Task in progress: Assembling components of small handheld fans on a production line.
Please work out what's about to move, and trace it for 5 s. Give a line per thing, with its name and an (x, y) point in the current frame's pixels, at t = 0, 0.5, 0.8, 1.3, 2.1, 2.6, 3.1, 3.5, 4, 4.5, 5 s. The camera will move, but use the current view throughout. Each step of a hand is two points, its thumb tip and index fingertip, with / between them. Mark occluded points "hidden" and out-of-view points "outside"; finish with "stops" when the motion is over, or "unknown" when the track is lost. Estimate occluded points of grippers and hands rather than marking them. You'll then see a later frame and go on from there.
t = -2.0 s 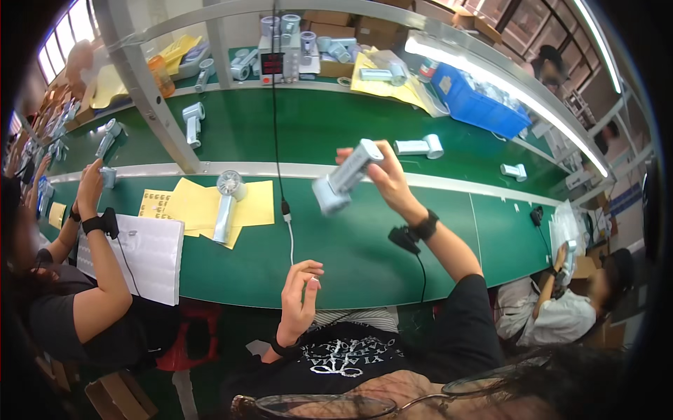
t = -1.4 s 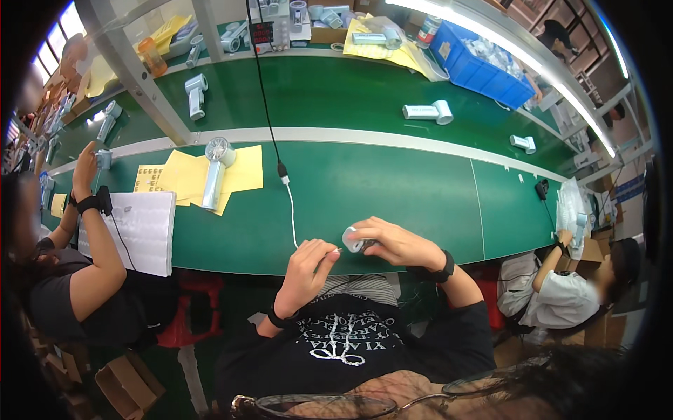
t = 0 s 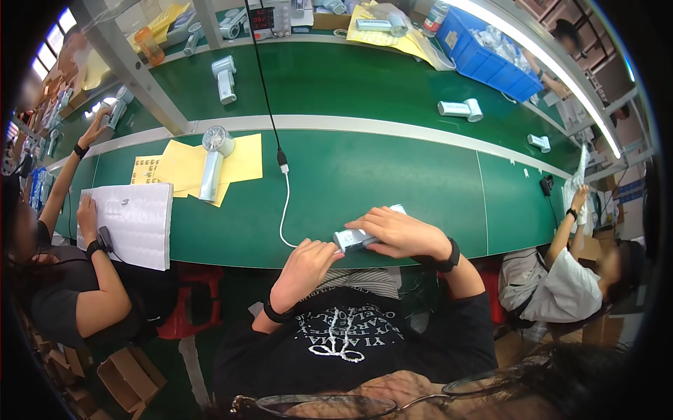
light blue handheld fan: (368, 231) (373, 230) (376, 228) (407, 245) (474, 212) (490, 220) (432, 120) (387, 82) (457, 115) stops
light blue handheld fan: (224, 79) (224, 79) (224, 79) (224, 79) (224, 79) (224, 79) (224, 79) (224, 79) (285, 65) (384, 156) (410, 198)
white charging cable: (282, 223) (284, 221) (287, 216) (307, 217) (280, 216) (284, 215) (286, 215) (278, 208) (283, 210) (291, 218) (314, 223)
left hand: (340, 256)/(331, 255) (343, 249)/(334, 249) (332, 242)/(327, 249) (315, 247)/(315, 260) (302, 238)/(304, 253) (315, 235)/(313, 251) (306, 236)/(307, 252) (282, 235)/(291, 248) (284, 238)/(293, 252) (309, 244)/(316, 258) (356, 257)/(352, 257)
right hand: (371, 248)/(351, 225) (384, 240)/(371, 203) (389, 239)/(398, 199) (416, 261)/(457, 219) (505, 219)/(553, 195) (487, 195)/(490, 159) (446, 103)/(461, 92) (387, 82)/(407, 69) (335, 102)/(345, 85) (399, 176)/(385, 149) (406, 212)/(392, 176)

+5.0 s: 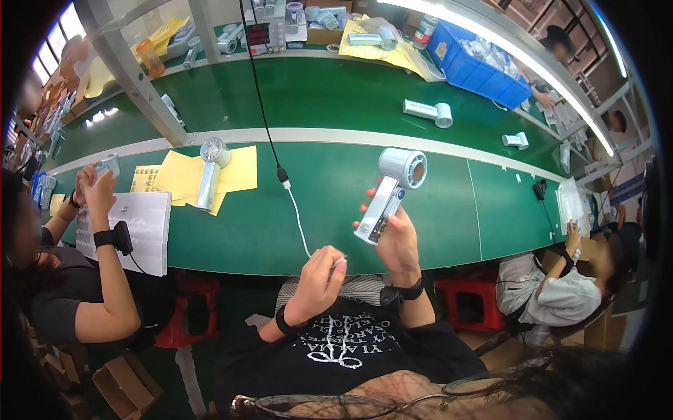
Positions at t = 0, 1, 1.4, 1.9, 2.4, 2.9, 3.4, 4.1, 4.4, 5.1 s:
light blue handheld fan: (389, 194) (373, 203) (361, 198) (359, 200) (359, 213) (352, 227) (531, 264) (411, 134) (372, 97) (411, 109)
light blue handheld fan: (171, 108) (171, 108) (171, 108) (171, 108) (171, 108) (171, 108) (171, 108) (171, 108) (171, 108) (263, 105)
white charging cable: (301, 229) (299, 218) (287, 224) (285, 222) (285, 219) (293, 218) (276, 201) (277, 214) (280, 215) (285, 218)
left hand: (343, 262)/(339, 262) (349, 251)/(333, 245) (341, 244)/(338, 247) (332, 251)/(329, 252) (332, 255)/(326, 253) (317, 260)/(311, 265) (285, 238)/(287, 250) (299, 238)/(304, 248) (303, 243)/(309, 253) (309, 247)/(314, 256)
right hand: (390, 216)/(377, 183) (381, 219)/(367, 194) (369, 219)/(364, 192) (352, 228)/(364, 193) (339, 250)/(361, 200) (373, 247)/(400, 179) (529, 244)/(548, 193) (441, 126)/(459, 95) (389, 88)/(409, 82) (301, 120)/(308, 103)

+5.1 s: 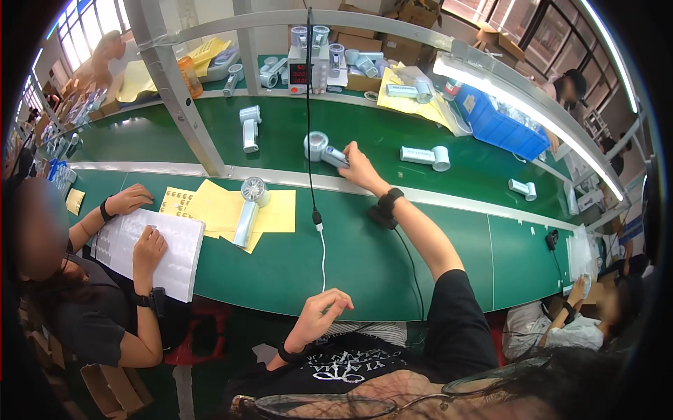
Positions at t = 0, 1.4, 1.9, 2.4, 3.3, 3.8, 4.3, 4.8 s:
light blue handheld fan: (326, 151) (433, 265) (434, 262) (423, 267) (417, 315) (531, 335) (493, 299) (441, 159)
white charging cable: (323, 268) (345, 277) (331, 275) (336, 272) (331, 279) (315, 272) stops
left hand: (346, 299)/(348, 308) (392, 304)/(387, 303) (383, 299)/(381, 299) (378, 307)/(373, 301) (362, 322)/(352, 328) (350, 310)/(344, 317) (357, 311)/(353, 313) (360, 311)/(361, 313)
right hand: (338, 167)/(346, 150) (425, 271)/(404, 252) (402, 279)/(409, 254) (389, 288)/(416, 256) (414, 334)/(472, 311) (536, 308)/(550, 256) (531, 289)/(554, 239) (440, 152)/(461, 147)

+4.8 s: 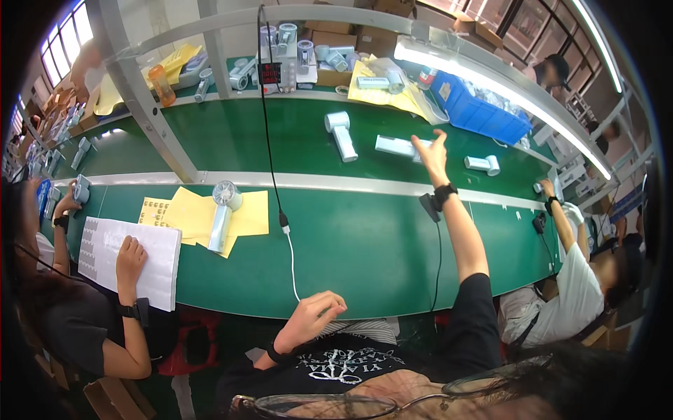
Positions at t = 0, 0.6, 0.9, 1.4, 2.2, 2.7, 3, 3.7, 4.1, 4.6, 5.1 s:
light blue handheld fan: (402, 148) (426, 160) stops
light blue handheld fan: (341, 135) (358, 131) (395, 156) (390, 259) (375, 269) (379, 271) (387, 273) (385, 274) (388, 296) (415, 323) (499, 323)
white charging cable: (293, 273) (292, 268) (293, 270) (305, 279) (314, 278) (305, 277) (307, 275) (305, 272) (311, 277) (310, 284) (289, 265)
left hand: (340, 308)/(341, 309) (331, 305)/(334, 309) (323, 300)/(324, 309) (342, 307)/(342, 309) (356, 308)/(351, 314) (351, 312)/(345, 316) (351, 309)/(347, 314) (348, 312)/(347, 311) (342, 321)/(338, 323) (345, 332)/(339, 334) (315, 303)/(314, 315)
right hand: (414, 140)/(436, 133) (355, 149)/(367, 140) (381, 173)/(384, 161) (386, 264)/(381, 242) (377, 271)/(364, 253) (364, 286)/(369, 257) (368, 285)/(376, 258) (364, 296)/(378, 262) (394, 314)/(425, 255) (419, 350)/(504, 318) (526, 311)/(547, 266)

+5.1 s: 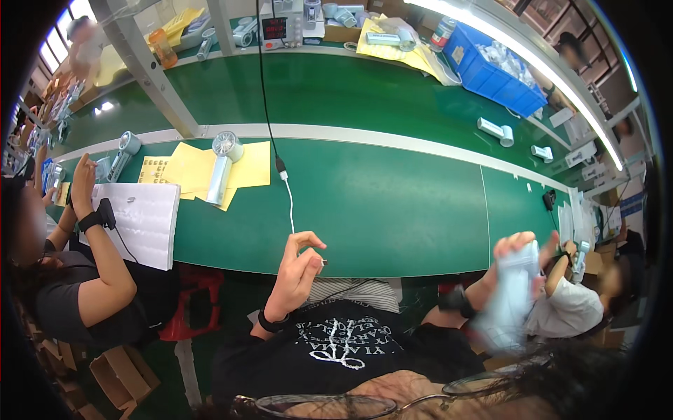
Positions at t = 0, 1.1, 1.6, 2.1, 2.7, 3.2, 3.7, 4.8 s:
light blue handheld fan: (512, 294) (409, 82) (430, 102) stops
white charging cable: (291, 215) (293, 221) (293, 220) (295, 220) (302, 228) (300, 231) (338, 219) hidden
left hand: (318, 257)/(316, 271) (337, 260)/(336, 266) (337, 258)/(337, 265) (327, 254)/(328, 260) (354, 272)/(351, 269) (338, 263)/(337, 244) (278, 234)/(253, 217) (286, 231)/(270, 209)
right hand: (543, 283)/(566, 238) (396, 86)/(418, 77) (422, 87)/(436, 82) (457, 198)/(459, 204) (361, 276)/(360, 264) (359, 264)/(364, 257) (397, 234)/(404, 229) unknown

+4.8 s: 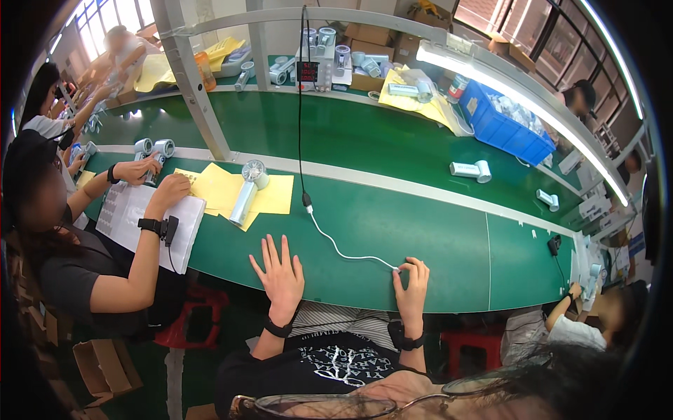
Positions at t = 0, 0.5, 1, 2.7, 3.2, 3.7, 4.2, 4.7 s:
white charging cable: hidden (340, 258) (337, 258) (324, 260) (327, 260) (316, 258) (301, 269) (310, 265)

